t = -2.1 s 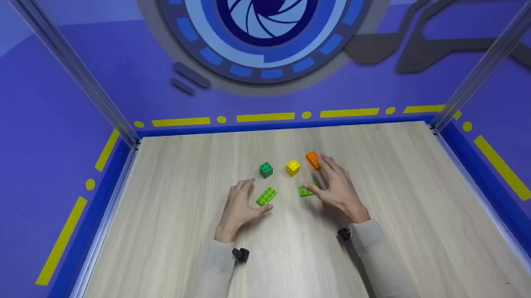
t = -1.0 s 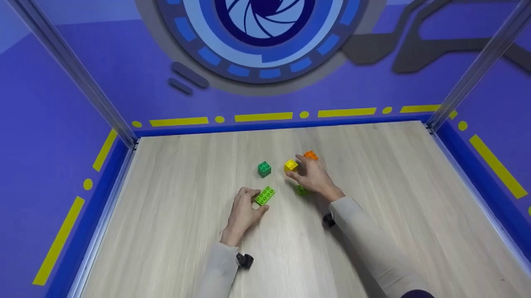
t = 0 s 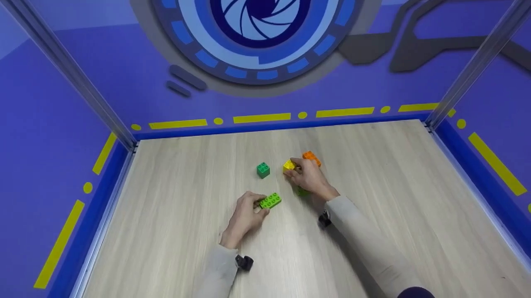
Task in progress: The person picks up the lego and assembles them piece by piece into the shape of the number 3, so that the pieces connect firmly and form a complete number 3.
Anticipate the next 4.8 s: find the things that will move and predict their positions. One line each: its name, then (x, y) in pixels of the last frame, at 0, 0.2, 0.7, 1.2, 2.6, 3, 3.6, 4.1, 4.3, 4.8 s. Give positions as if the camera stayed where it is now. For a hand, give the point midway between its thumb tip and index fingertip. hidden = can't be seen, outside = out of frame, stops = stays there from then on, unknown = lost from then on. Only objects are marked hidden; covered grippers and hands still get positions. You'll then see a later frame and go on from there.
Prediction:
lime green flat lego plate: (270, 201) (273, 203) (276, 207) (279, 210) stops
yellow square lego brick: (289, 167) (290, 167) (290, 170) (293, 176) (292, 192) (291, 197) (291, 202) (290, 204) stops
left hand: (271, 206) (273, 207) (276, 210) (279, 214) stops
right hand: (292, 168) (292, 167) (293, 171) (295, 177) (293, 195) (293, 199) (293, 204) (293, 206) stops

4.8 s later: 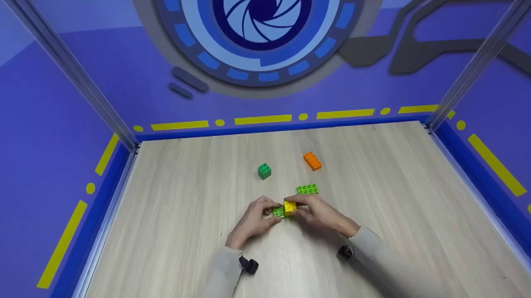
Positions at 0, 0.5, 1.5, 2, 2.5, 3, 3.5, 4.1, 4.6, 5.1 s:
right hand: (291, 209) (291, 208) (292, 209) (291, 210) (293, 207) (299, 194) (303, 186) (309, 177) (310, 174) (311, 166)

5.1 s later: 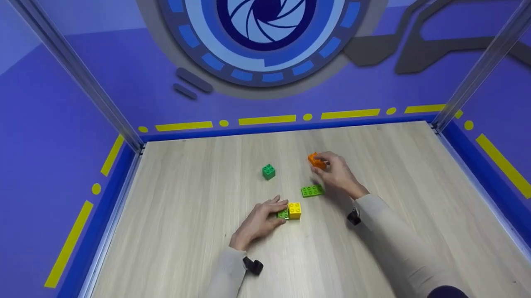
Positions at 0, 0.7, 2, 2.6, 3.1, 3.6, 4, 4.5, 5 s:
orange long lego brick: (317, 161) (317, 161) (318, 159) (318, 158) (315, 160) (313, 163) (309, 167) (303, 173) (299, 177)
right hand: (316, 167) (317, 163) (321, 161) (320, 162) (320, 165) (316, 167) (312, 170) (305, 176) (301, 181)

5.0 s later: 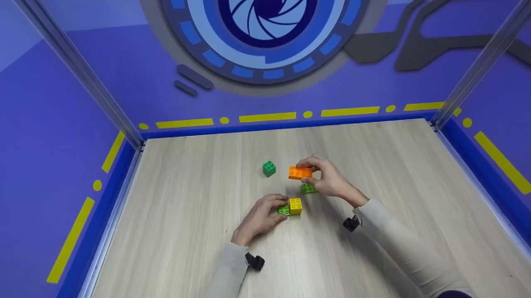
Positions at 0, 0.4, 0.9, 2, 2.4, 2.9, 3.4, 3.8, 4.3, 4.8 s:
orange long lego brick: (300, 173) (299, 176) (295, 181) (291, 194) (291, 199) stops
right hand: (302, 177) (300, 179) (297, 186) (294, 198) (293, 202) stops

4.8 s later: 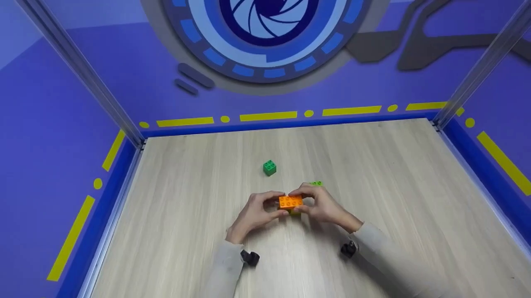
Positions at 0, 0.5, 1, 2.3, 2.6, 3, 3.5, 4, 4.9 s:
left hand: (289, 206) (289, 205) (289, 205) (274, 175) (274, 171) stops

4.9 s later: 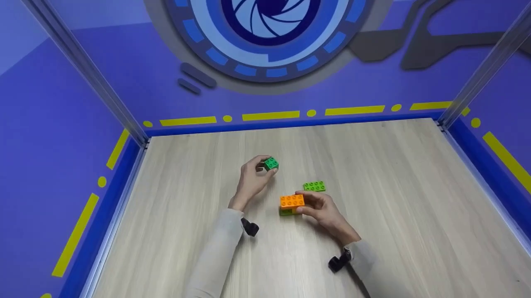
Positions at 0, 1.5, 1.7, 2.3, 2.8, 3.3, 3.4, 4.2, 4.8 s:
dark green square lego brick: (270, 165) (280, 175) (284, 177) (289, 181) (293, 185) (296, 189) (297, 190) (298, 193) (299, 194)
left hand: (277, 167) (287, 178) (289, 181) (294, 184) (298, 189) (301, 192) (302, 193) (303, 196) (304, 197)

